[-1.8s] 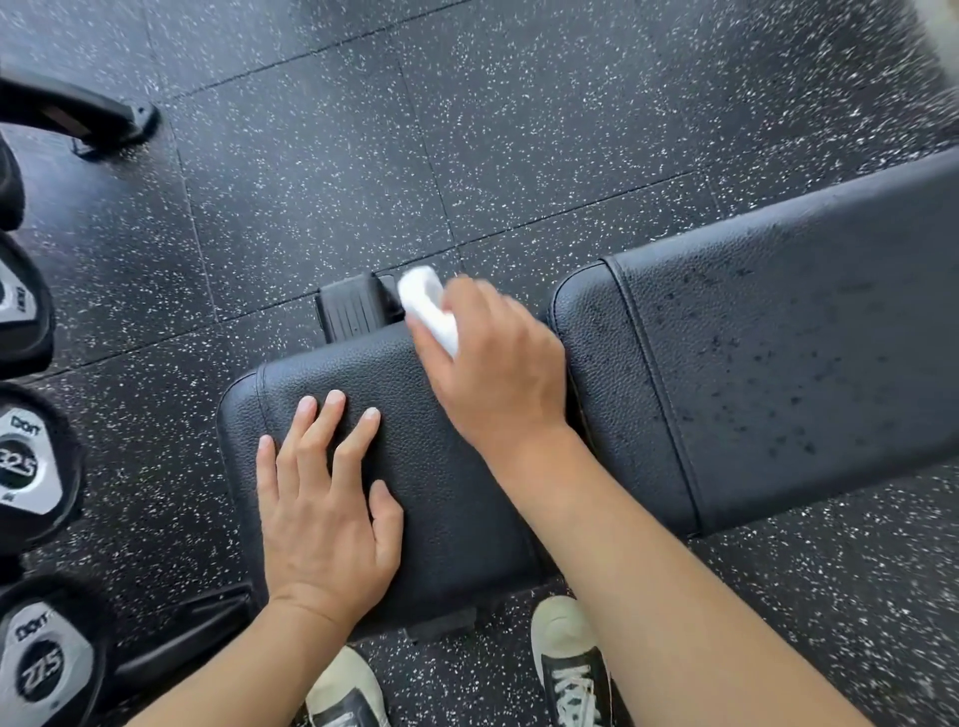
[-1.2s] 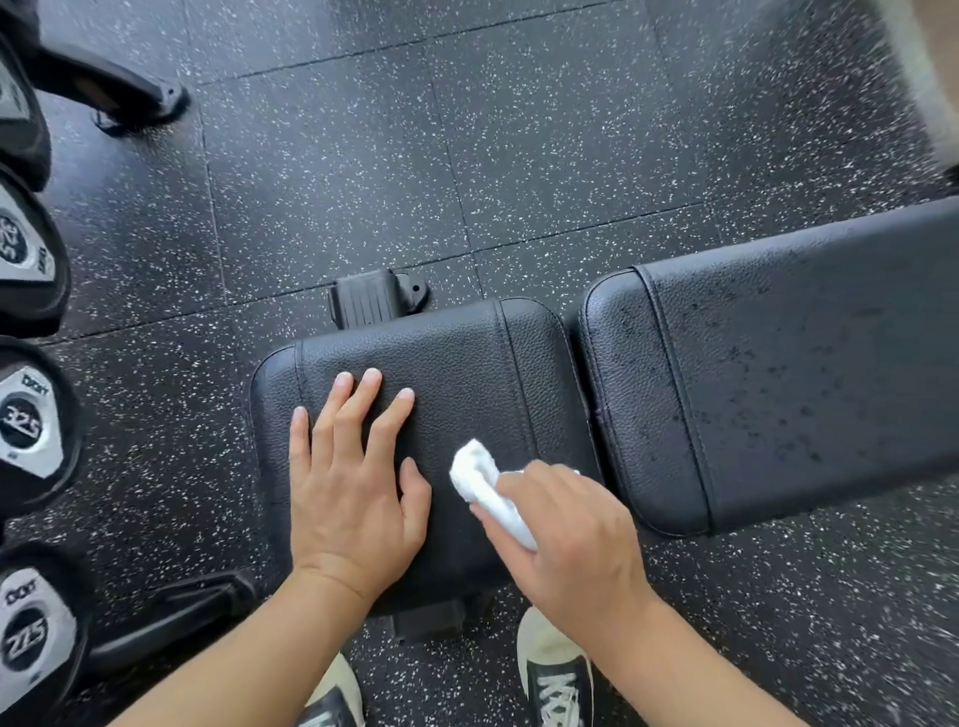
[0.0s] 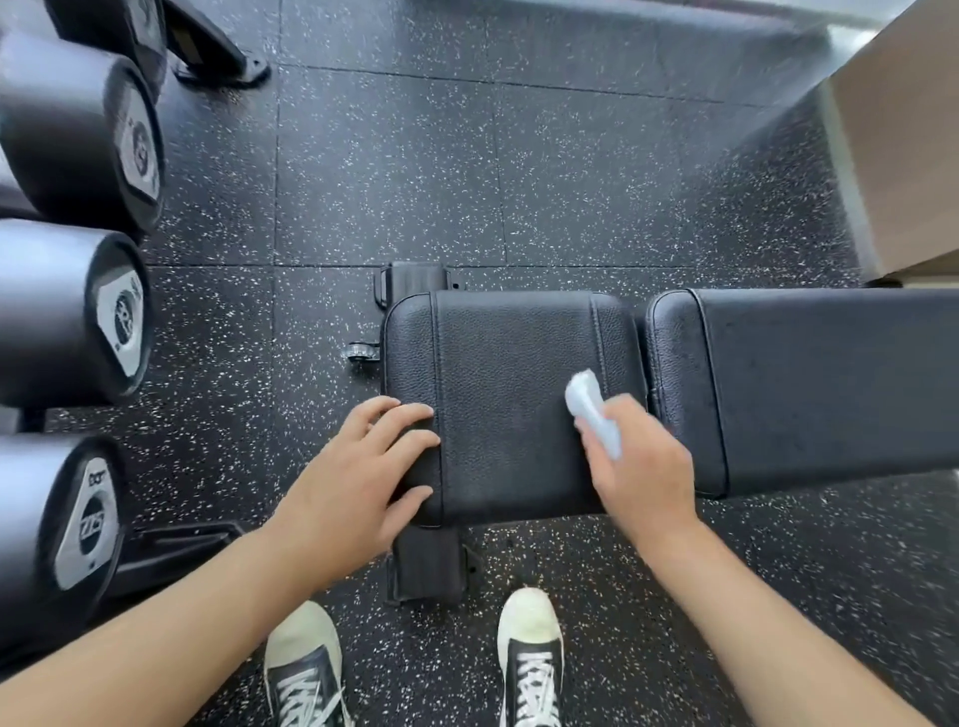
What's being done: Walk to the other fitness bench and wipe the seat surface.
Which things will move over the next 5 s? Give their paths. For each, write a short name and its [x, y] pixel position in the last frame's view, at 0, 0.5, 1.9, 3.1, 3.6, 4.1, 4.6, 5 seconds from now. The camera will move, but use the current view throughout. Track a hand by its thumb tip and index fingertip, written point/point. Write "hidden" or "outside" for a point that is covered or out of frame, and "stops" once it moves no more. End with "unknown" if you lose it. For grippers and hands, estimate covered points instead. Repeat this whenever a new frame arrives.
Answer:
white cleaning cloth: [592, 411] [524, 504] [606, 259] [648, 269] [672, 445] [678, 353] [676, 263] [678, 462]
left hand: [425, 491]/[427, 443] [429, 496]/[406, 443] [585, 338]/[573, 292] [581, 342]/[581, 297] [611, 396]/[596, 342] stops
right hand: [585, 417]/[607, 432] [544, 519]/[559, 526] [607, 276]/[617, 263] [657, 277]/[661, 285] [692, 453]/[692, 447] [693, 356]/[693, 363] [680, 266]/[687, 275] [696, 462]/[689, 446]

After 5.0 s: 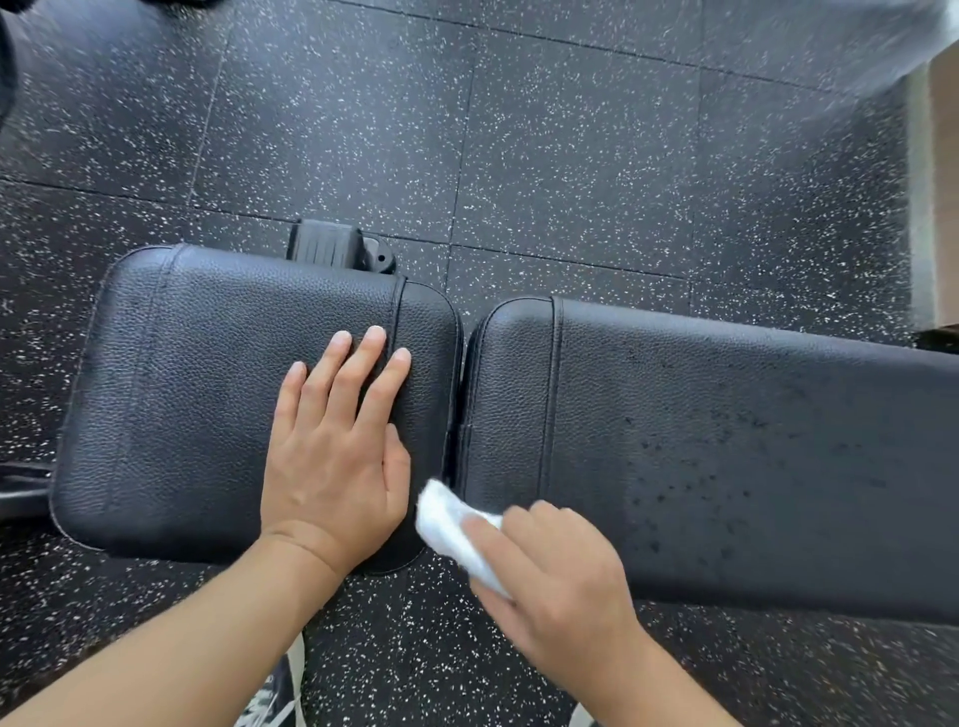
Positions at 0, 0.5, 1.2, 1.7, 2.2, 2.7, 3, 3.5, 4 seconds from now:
white cleaning cloth: [457, 534] [527, 321] [504, 336] [672, 404] [540, 546] [523, 531] [786, 538] [588, 459] [724, 406]
left hand: [386, 427]/[392, 350] [387, 425]/[390, 349] [386, 425]/[390, 349] [387, 426]/[390, 349] [396, 432]/[391, 350] [482, 425]/[506, 355] [565, 407]/[551, 334] [549, 396]/[542, 328] [549, 403]/[538, 333]
right hand: [482, 539]/[482, 513] [543, 308]/[557, 312] [526, 332]/[542, 331] [682, 385]/[687, 384] [576, 534]/[561, 513] [562, 529]/[561, 517] [829, 540]/[833, 534] [599, 440]/[615, 455] [745, 367]/[763, 388]

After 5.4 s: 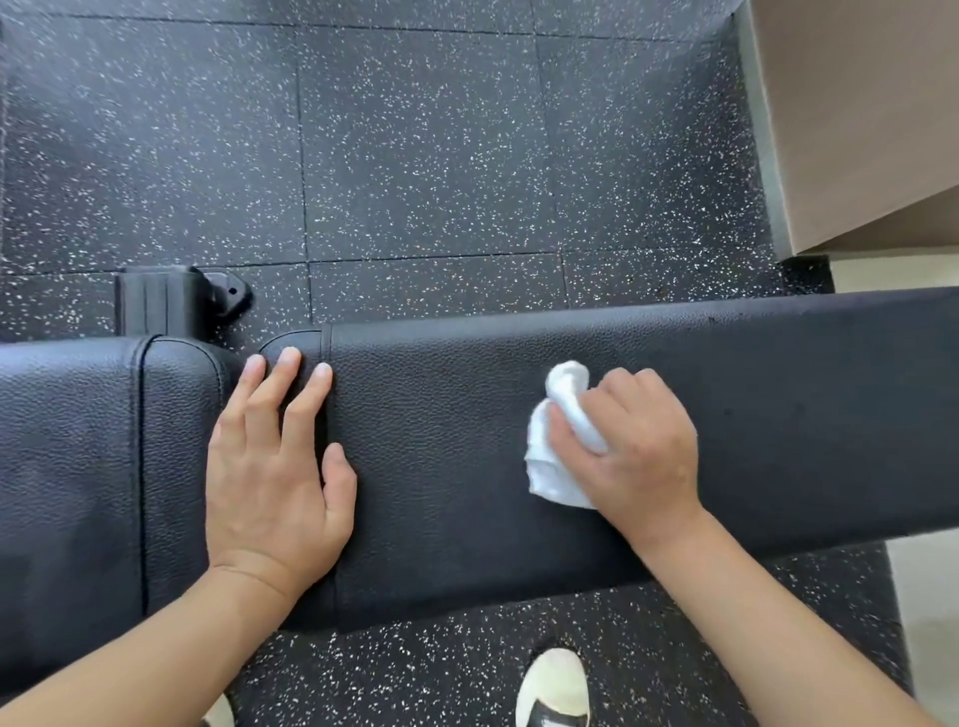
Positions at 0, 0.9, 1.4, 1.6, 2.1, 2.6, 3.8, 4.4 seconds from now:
white cleaning cloth: [562, 435] [599, 311] [369, 414] [428, 556] [405, 444] [729, 488] [678, 355] [703, 551]
left hand: [331, 440]/[310, 368] [331, 436]/[302, 367] [323, 442]/[304, 372] [324, 443]/[305, 370] [298, 498]/[307, 419] [571, 424]/[573, 359] [587, 405]/[571, 343] [583, 402]/[572, 341]
right hand: [572, 388]/[588, 410] [607, 276]/[627, 295] [379, 387]/[409, 398] [430, 518]/[466, 532] [420, 418]/[448, 414] [765, 466]/[770, 477] [672, 332]/[696, 338] [704, 513]/[722, 531]

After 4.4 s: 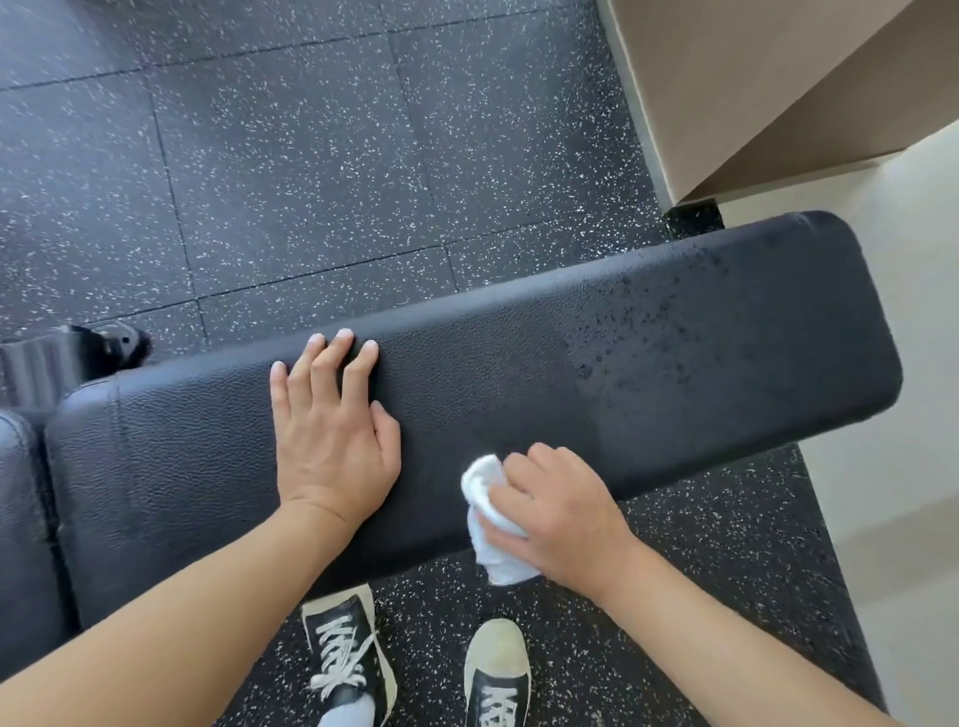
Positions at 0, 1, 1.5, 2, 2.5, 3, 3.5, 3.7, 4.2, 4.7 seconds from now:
white cleaning cloth: [496, 519] [481, 428] [676, 471] [613, 449] [563, 391] [633, 437] [550, 316] [587, 466] [520, 286] [659, 271]
left hand: [372, 403]/[357, 348] [387, 416]/[416, 354] [508, 376]/[485, 318] stops
right hand: [498, 484]/[515, 498] [481, 397]/[503, 404] [684, 440]/[706, 465] [618, 422]/[637, 432] [564, 367]/[583, 371] [647, 398]/[648, 425] [558, 290]/[579, 297] [585, 430]/[604, 452] [529, 257]/[540, 260] [672, 243]/[687, 261]

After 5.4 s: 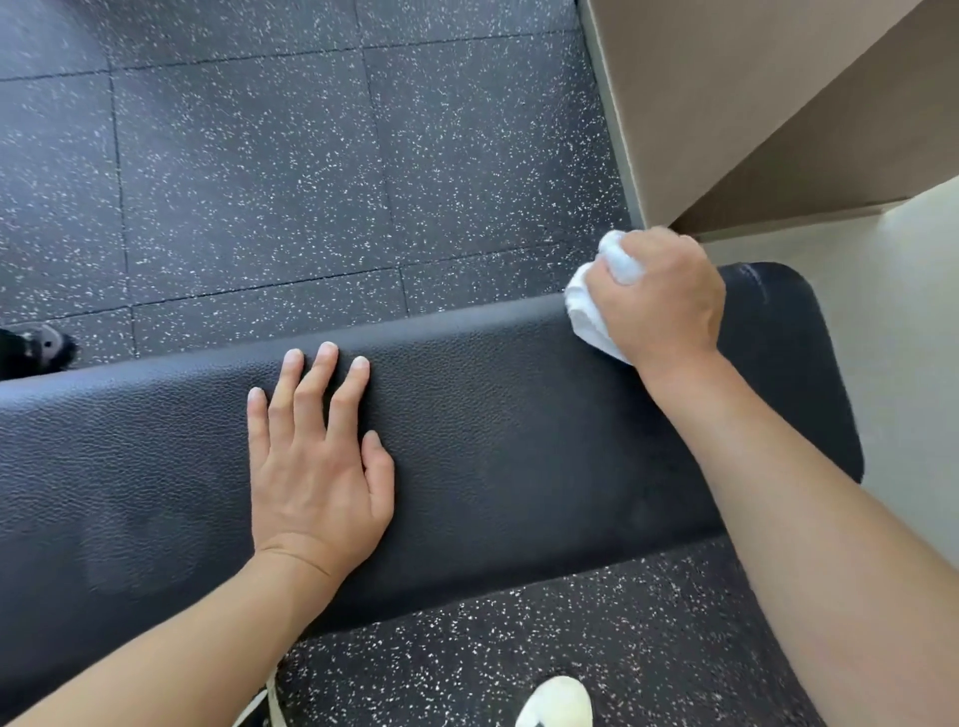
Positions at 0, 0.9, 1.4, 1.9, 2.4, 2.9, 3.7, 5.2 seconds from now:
white cleaning cloth: [598, 297] [587, 389] [236, 455] outside [281, 518] [698, 553] [720, 467] [753, 411]
left hand: [368, 432]/[347, 363] [367, 430]/[349, 361] [114, 518]/[138, 437] outside [147, 550]/[174, 471] [504, 502]/[523, 430] [565, 344]/[537, 293] [559, 346]/[531, 293]
right hand: [607, 263]/[624, 283] [600, 367]/[612, 380] [245, 421]/[266, 436] outside [282, 484]/[309, 496] [713, 521]/[732, 543] [732, 435]/[751, 455] [773, 376]/[778, 394]

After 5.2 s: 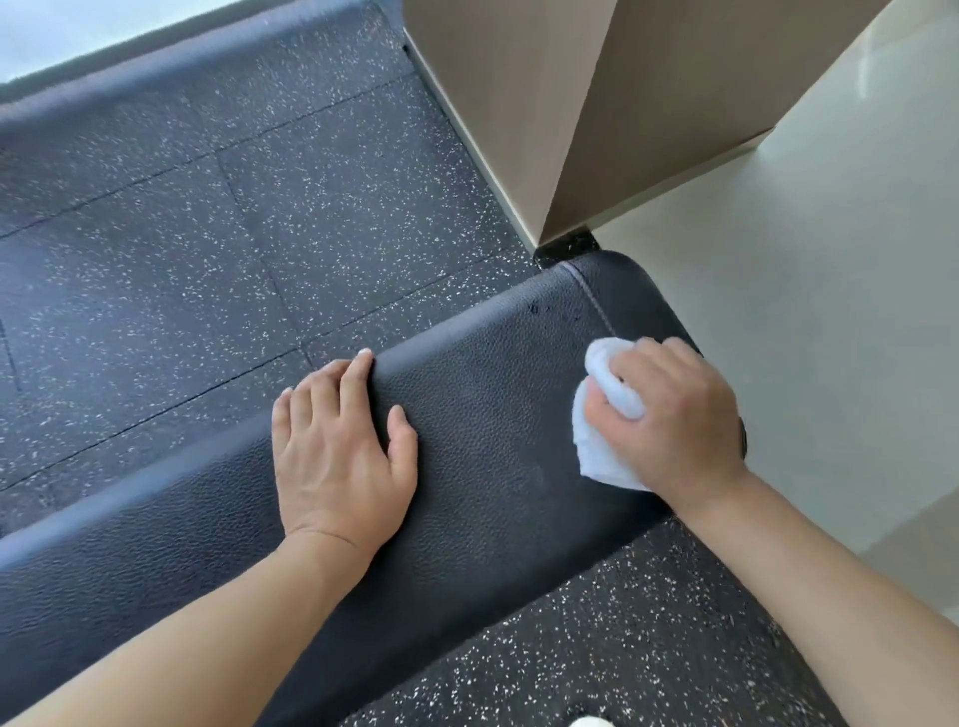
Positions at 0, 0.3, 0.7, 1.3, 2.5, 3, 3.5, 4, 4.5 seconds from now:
white cleaning cloth: [607, 411] [428, 304] [468, 312] [443, 335] [529, 521] [400, 340] [543, 476] [479, 345] [101, 499]
left hand: [392, 406]/[357, 360] [389, 410]/[355, 364] [389, 413]/[358, 363] [390, 413]/[357, 362] [391, 411]/[358, 360] [388, 409]/[357, 359] [389, 406]/[354, 361] [381, 426]/[354, 359] [29, 524]/[47, 560]
right hand: [613, 370]/[625, 386] [429, 264]/[443, 265] [463, 291]/[485, 295] [443, 313]/[459, 310] [522, 485]/[545, 489] [395, 296]/[412, 305] [536, 449]/[556, 447] [468, 302]/[494, 321] [91, 472]/[108, 472]

